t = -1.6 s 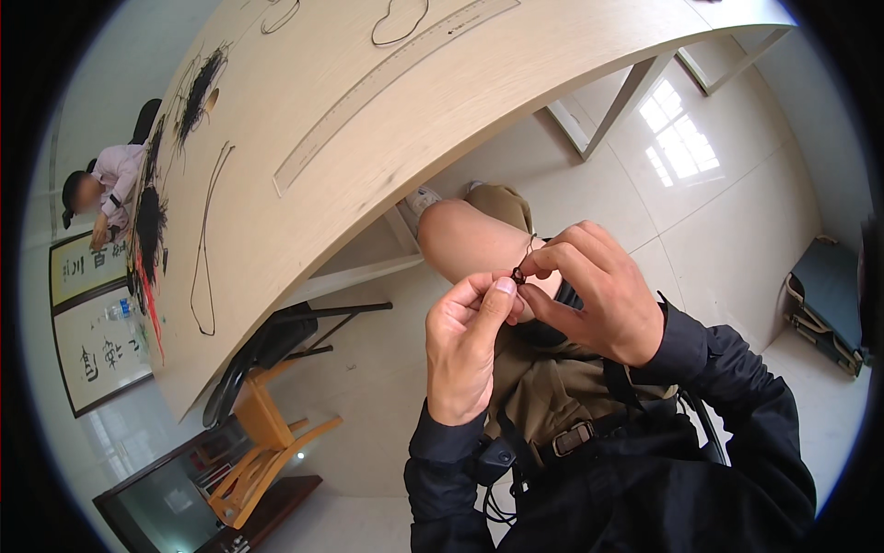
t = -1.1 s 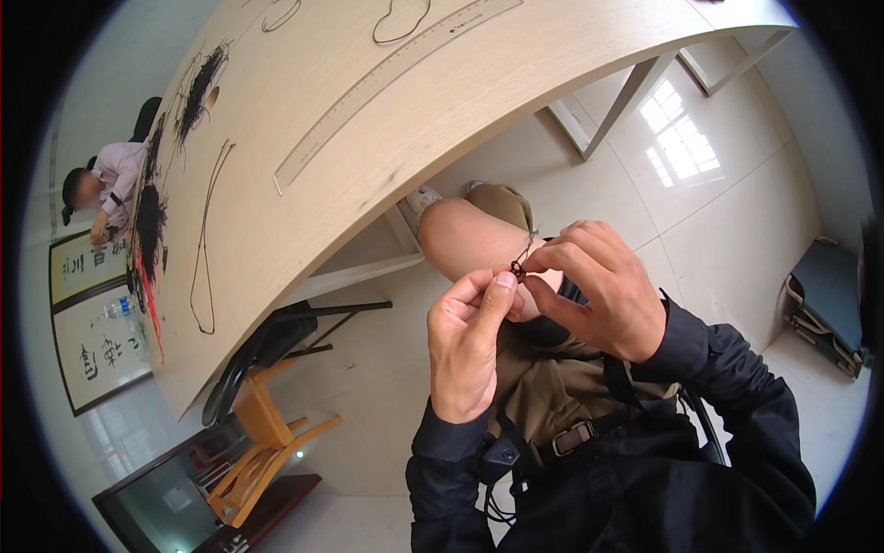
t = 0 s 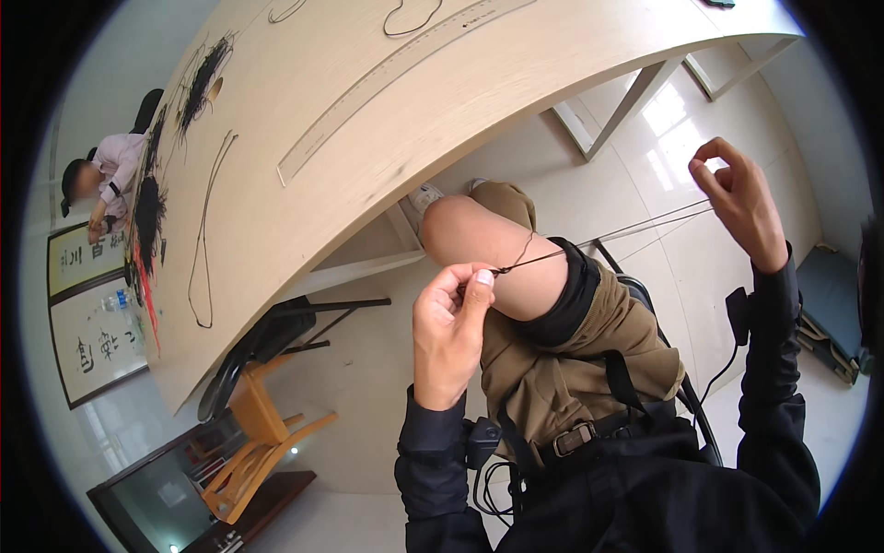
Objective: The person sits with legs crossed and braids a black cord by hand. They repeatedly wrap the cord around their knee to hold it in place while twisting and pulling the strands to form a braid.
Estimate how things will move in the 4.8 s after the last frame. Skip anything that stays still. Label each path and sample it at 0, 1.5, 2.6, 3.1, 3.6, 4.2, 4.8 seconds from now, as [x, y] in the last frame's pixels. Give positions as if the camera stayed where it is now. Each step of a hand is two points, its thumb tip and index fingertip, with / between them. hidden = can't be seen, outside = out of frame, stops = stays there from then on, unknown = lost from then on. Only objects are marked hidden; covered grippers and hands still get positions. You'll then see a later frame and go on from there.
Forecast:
black braided cord: [532, 260] [545, 289] [548, 290] [546, 289] [544, 291] stops
left hand: [490, 270]/[495, 275] [537, 293]/[536, 274] [541, 295]/[539, 283] [539, 296]/[538, 286] [547, 295]/[544, 280] [552, 301]/[547, 285] [547, 302]/[540, 287]
right hand: [693, 163]/[701, 166] [553, 276]/[560, 284] [560, 279]/[560, 285] [563, 286]/[562, 288] [560, 288]/[560, 296] stops

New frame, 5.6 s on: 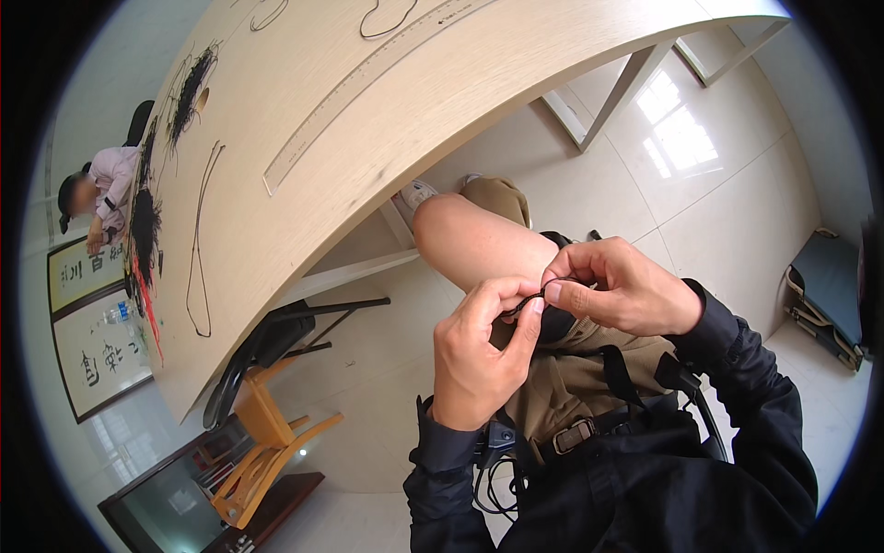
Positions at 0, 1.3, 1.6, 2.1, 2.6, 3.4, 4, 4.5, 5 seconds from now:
black braided cord: [539, 293] [542, 296] [538, 294] [543, 302] [545, 314] [541, 300] [541, 300] [533, 308] [535, 316]
left hand: [535, 302]/[527, 287] [533, 304]/[528, 291] [530, 304]/[523, 290] [540, 309]/[534, 294] [541, 317]/[535, 305] [531, 310]/[521, 302] [538, 307]/[530, 297] [535, 308]/[529, 298] [533, 318]/[531, 306]
right hand: [549, 293]/[550, 298] [556, 289]/[555, 296] [553, 295]/[552, 301] [553, 300]/[559, 309] [562, 312]/[568, 320] [554, 290]/[548, 298] [551, 289]/[550, 295] [553, 304]/[559, 298] [553, 308]/[547, 313]

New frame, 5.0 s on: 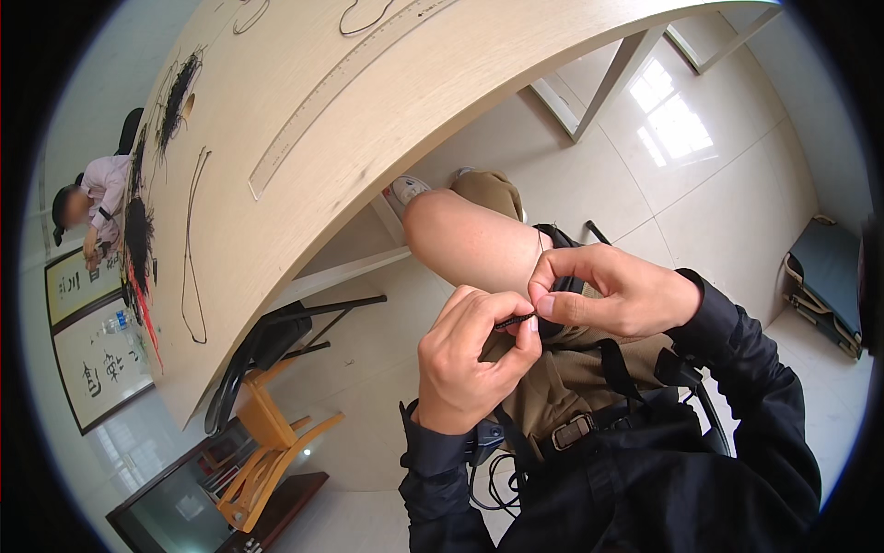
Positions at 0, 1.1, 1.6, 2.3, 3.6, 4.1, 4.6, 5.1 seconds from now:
black braided cord: [526, 315] [521, 305] [523, 303] [519, 301] [521, 297] [522, 301] [496, 299] [489, 284]
left hand: [524, 317]/[522, 305] [519, 312]/[515, 296] [518, 314]/[509, 292] [506, 314]/[499, 301] [514, 309]/[507, 296] [511, 311]/[518, 305] [481, 302]/[504, 308] [403, 299]/[427, 326]
right hand: [545, 306]/[539, 310] [541, 295]/[539, 305] [543, 292]/[541, 302] [543, 296]/[541, 300] [539, 295]/[541, 288] [543, 293]/[542, 290] [520, 300]/[516, 314] [560, 254]/[561, 275]

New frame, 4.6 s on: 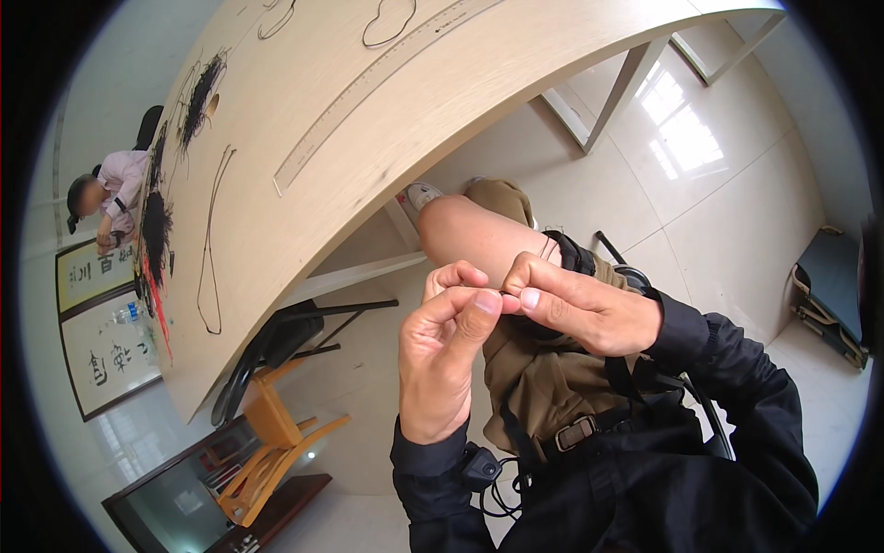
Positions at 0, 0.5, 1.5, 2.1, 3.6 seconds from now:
black braided cord: [503, 293] [496, 279] [478, 291] [465, 295] [450, 353]
left hand: [488, 294]/[510, 302] [417, 291]/[438, 317] [265, 371]/[273, 379] [266, 370]/[272, 377] [441, 375]/[439, 372]
right hand: [524, 293]/[521, 309] [562, 253]/[564, 273] [614, 219]/[616, 242] [608, 217]/[605, 233] [464, 361]/[438, 318]

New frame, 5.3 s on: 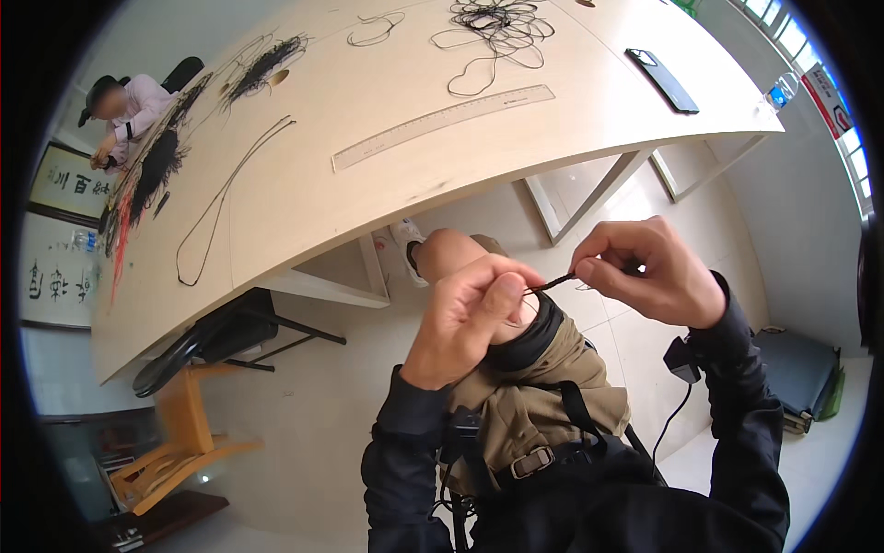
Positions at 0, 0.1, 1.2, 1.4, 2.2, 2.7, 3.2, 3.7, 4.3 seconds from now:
black braided cord: [550, 285] [550, 289] [507, 290] [505, 287] [529, 243] [527, 244] [520, 246] [514, 263] [532, 274]
left hand: [529, 276]/[547, 270] [515, 287]/[531, 283] [495, 292]/[497, 301] [497, 291]/[499, 290] [509, 253]/[510, 264] [517, 247]/[515, 257] [512, 248]/[512, 257] [512, 265]/[511, 274] [525, 275]/[524, 282]
right hand: [588, 270]/[588, 270] [580, 274]/[579, 277] [521, 280]/[521, 287] [517, 280]/[518, 290] [568, 209]/[573, 213] [536, 251]/[532, 246] [541, 224]/[538, 202] [519, 243]/[525, 208] [524, 289]/[547, 242]

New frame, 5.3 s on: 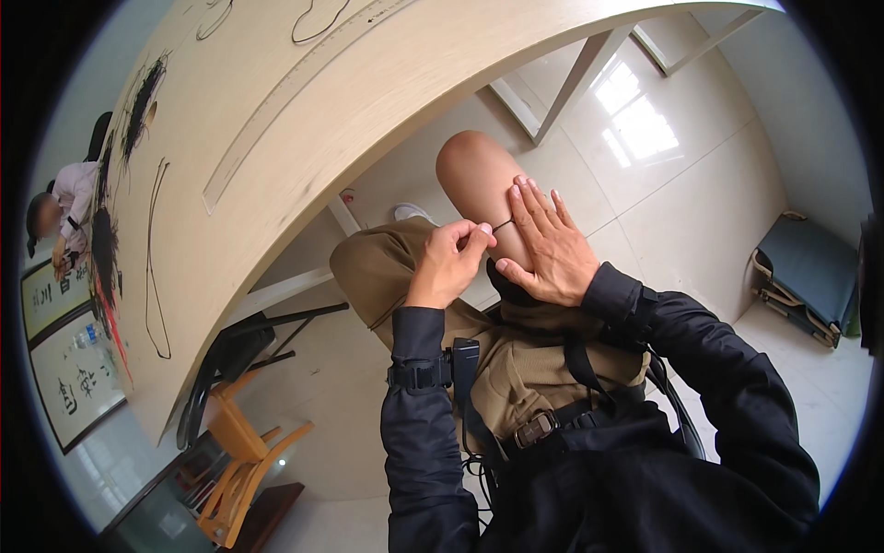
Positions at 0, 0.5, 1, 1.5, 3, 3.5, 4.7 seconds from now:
black braided cord: [501, 225] [501, 228] [508, 222] [493, 160] [490, 224] [479, 229] [512, 185]
left hand: [488, 230]/[484, 240] [492, 237]/[485, 235] [500, 218]/[494, 223] [464, 188]/[463, 195] [467, 232]/[470, 239] [452, 234]/[461, 238] [466, 207]/[464, 212]
right hand: [505, 262]/[516, 189] [503, 263]/[513, 191] [513, 238]/[506, 191] [537, 107]/[533, 97] unknown

